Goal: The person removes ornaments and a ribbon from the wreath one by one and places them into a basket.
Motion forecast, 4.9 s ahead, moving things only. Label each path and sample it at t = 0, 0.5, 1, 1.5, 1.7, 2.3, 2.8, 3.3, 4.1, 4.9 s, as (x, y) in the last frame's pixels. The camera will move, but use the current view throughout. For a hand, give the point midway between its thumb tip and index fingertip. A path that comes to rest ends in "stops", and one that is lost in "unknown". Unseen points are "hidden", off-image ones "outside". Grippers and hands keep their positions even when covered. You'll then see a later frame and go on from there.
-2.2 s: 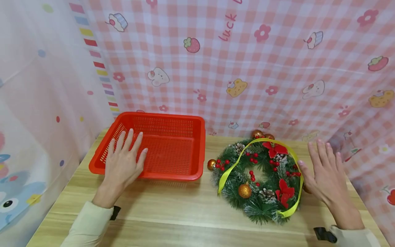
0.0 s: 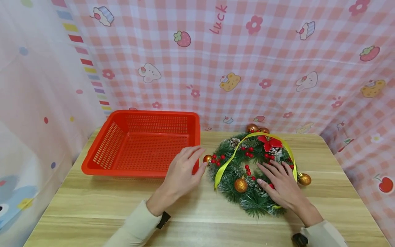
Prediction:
gold ball ornament: (241, 185) (241, 185) (242, 184) (239, 181) (237, 178) hidden hidden hidden (240, 164) (238, 161)
left hand: (205, 154) (235, 168) (247, 172) (243, 171) (242, 169) (241, 161) (242, 159) (244, 160) (245, 157) (244, 155)

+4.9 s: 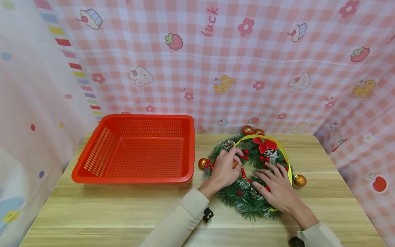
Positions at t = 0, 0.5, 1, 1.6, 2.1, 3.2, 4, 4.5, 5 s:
gold ball ornament: (234, 164) (230, 162) (226, 162) (214, 164) (181, 155) (142, 152) (141, 152) (160, 175) (160, 175)
left hand: (239, 157) (236, 155) (233, 154) (225, 154) (196, 145) (158, 143) (158, 143) (159, 142) (173, 144)

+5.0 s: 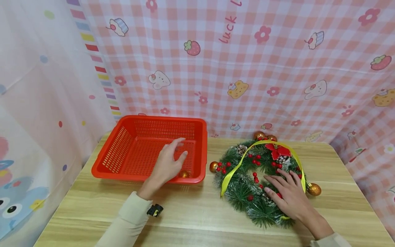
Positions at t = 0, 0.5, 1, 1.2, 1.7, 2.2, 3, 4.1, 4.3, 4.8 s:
gold ball ornament: (214, 167) (214, 167) (214, 167) (214, 167) (214, 167) (214, 167) (213, 180) (214, 182) (213, 185) (216, 192)
left hand: (186, 145) (206, 155) stops
right hand: (260, 180) (261, 179) (258, 176) (247, 175) (235, 174) (233, 180) (241, 188) (233, 180) (234, 183) (238, 187)

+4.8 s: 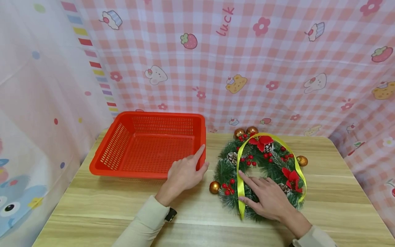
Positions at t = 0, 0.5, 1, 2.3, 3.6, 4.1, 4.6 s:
gold ball ornament: (215, 187) (214, 187) (214, 187) (212, 193) (211, 194) (212, 197) (215, 197)
left hand: (205, 151) (213, 158) (222, 177) (220, 188) (222, 185) (223, 184) (227, 187)

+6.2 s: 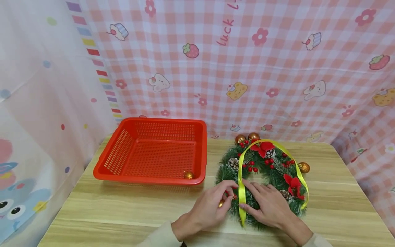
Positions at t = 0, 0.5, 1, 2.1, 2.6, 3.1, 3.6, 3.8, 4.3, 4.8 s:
gold ball ornament: (220, 203) (207, 187) (191, 175) (167, 157) (167, 157) (167, 157) hidden hidden hidden hidden
left hand: (232, 188) (219, 172) (203, 161) (177, 146) (177, 146) (177, 146) (191, 151) (201, 153) (206, 156) (206, 156)
right hand: (238, 190) (238, 188) (237, 189) (237, 188) (238, 189) (238, 189) (237, 189) (237, 190) (244, 195) (242, 174)

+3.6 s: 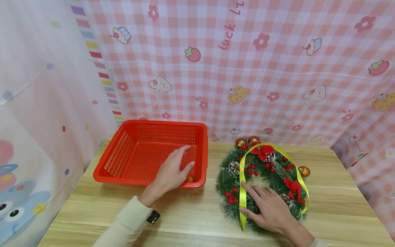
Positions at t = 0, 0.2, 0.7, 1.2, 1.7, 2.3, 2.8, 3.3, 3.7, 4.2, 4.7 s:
left hand: (192, 153) (201, 156) (206, 158) stops
right hand: (238, 192) (237, 193) (244, 199) (242, 177) (233, 170) (231, 177) (234, 189) (247, 195) (233, 177) (230, 173) (232, 178)

